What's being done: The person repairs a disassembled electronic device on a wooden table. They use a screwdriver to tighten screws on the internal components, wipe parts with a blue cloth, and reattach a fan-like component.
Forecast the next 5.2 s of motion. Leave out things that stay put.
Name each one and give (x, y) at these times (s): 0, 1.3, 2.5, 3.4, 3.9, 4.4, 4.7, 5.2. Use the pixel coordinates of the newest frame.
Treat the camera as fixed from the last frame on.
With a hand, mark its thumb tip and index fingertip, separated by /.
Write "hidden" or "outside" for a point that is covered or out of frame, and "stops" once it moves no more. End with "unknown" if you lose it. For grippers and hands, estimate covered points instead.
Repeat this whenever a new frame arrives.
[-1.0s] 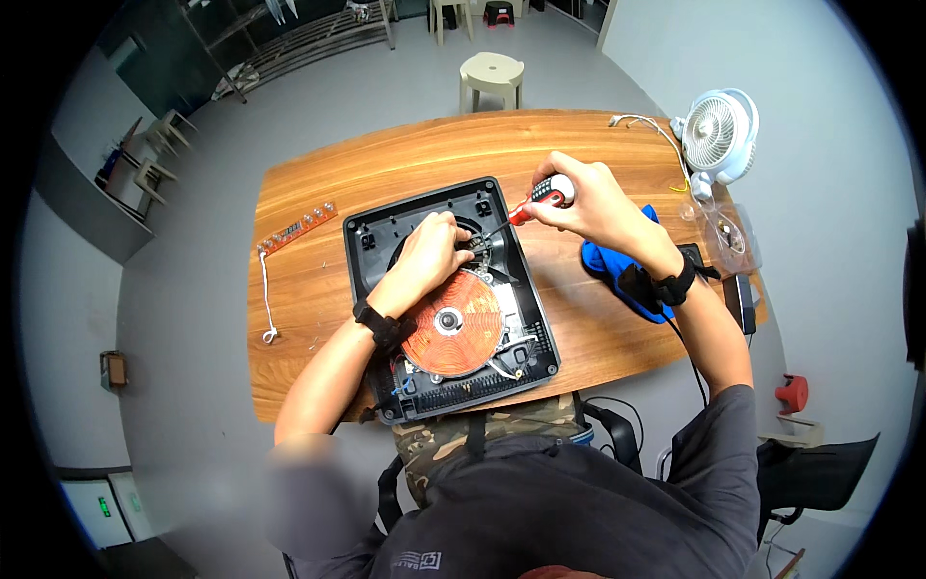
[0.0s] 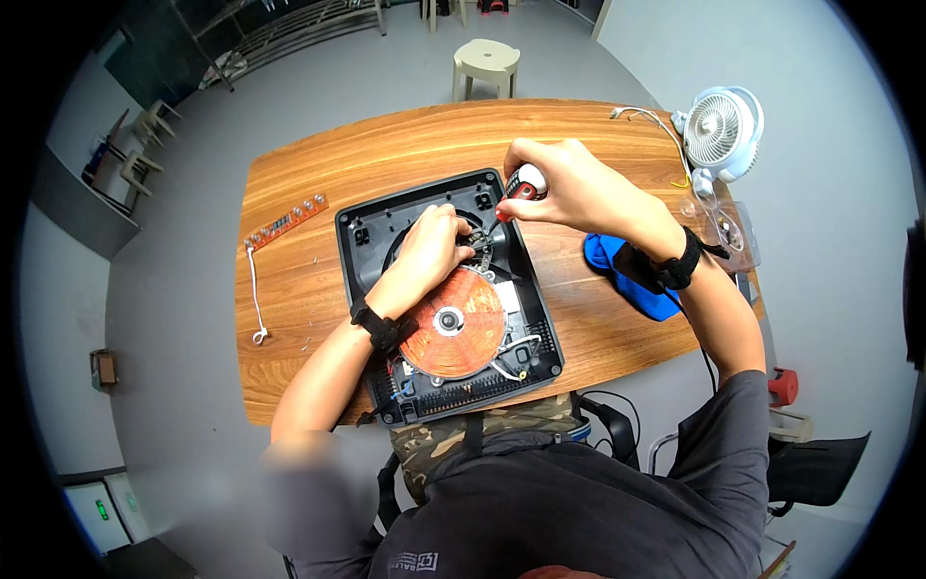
right hand: (506, 209)/(514, 176) (476, 196)/(507, 172) (495, 184)/(524, 161) (511, 178)/(539, 158) (497, 195)/(524, 173) (490, 195)/(520, 173) (474, 201)/(505, 176) (474, 175)/(492, 169)

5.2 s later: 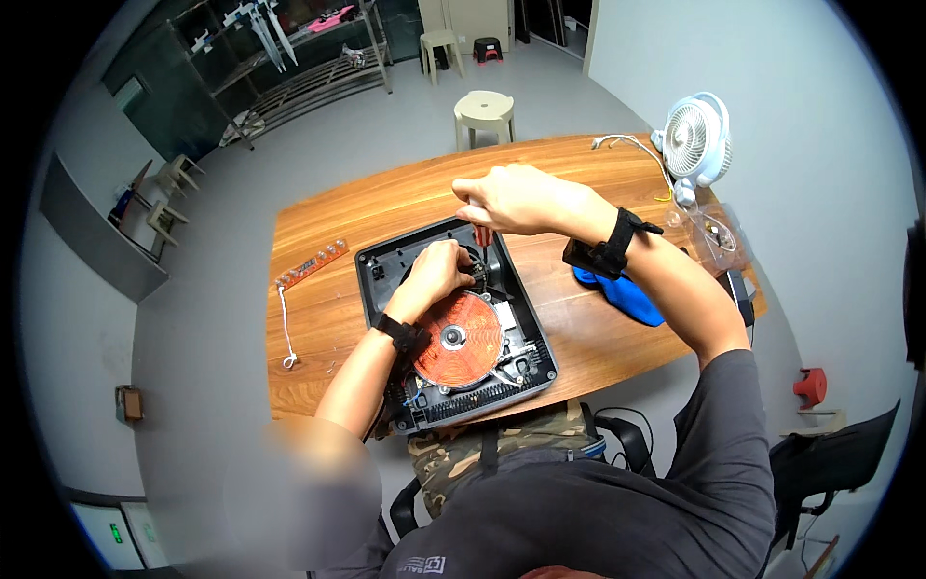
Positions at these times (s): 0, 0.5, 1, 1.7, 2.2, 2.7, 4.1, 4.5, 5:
right hand: (461, 210)/(478, 204) (475, 202)/(494, 197) (469, 206)/(490, 199) (476, 200)/(505, 189) (467, 208)/(481, 195) (478, 214)/(485, 198) (479, 208)/(496, 184) (477, 211)/(496, 198) (473, 209)/(493, 206)

